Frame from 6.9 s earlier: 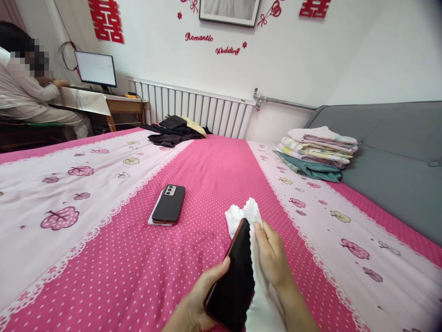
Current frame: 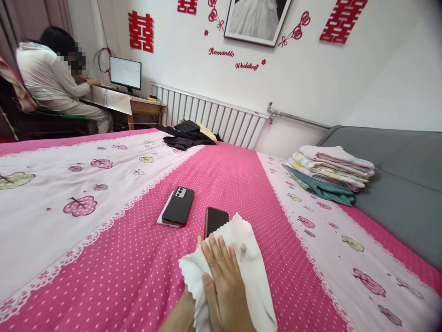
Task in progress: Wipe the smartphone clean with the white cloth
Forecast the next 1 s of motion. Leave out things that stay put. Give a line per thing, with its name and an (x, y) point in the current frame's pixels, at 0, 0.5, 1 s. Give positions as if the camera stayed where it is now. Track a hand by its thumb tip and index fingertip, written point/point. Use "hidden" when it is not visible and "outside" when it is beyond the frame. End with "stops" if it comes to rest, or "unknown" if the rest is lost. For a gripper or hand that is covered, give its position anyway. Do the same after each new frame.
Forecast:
right hand: (206, 274)/(203, 242) (233, 259)/(234, 231) (245, 252)/(247, 225)

